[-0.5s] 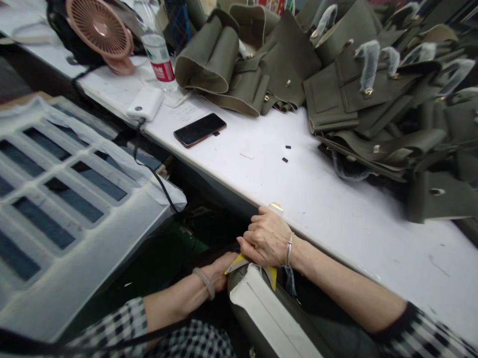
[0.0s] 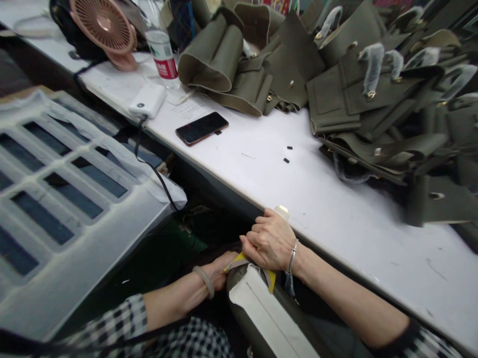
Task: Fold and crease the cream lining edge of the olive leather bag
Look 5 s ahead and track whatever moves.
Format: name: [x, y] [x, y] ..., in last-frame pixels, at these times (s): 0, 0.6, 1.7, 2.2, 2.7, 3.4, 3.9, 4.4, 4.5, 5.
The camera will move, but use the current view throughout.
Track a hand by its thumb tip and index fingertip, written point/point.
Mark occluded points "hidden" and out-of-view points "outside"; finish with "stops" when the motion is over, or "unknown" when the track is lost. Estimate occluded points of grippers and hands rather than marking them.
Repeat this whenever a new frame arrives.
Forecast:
olive leather bag with cream lining: [269, 320] [268, 320] [269, 329] [270, 335] outside [286, 351] [285, 345] [284, 346] [284, 343] [282, 342]
yellow plastic scraper: [264, 263] [262, 264] [263, 272] [263, 282] [263, 293] [305, 283] [276, 262] [276, 253] [271, 252] [264, 254]
left hand: [252, 249]/[248, 262] [250, 253]/[247, 259] [245, 273]/[249, 258] [245, 276]/[254, 263] [246, 269]/[255, 276] [250, 270]/[259, 260] [251, 272]/[261, 263] [250, 270]/[260, 259] stops
right hand: [240, 238]/[257, 248] [240, 238]/[256, 249] [245, 238]/[259, 253] [248, 245]/[259, 263] [253, 252]/[262, 273] [296, 241]/[295, 271] [274, 240]/[279, 264] [263, 268]/[261, 244] [261, 269]/[258, 246] [261, 270]/[252, 249]

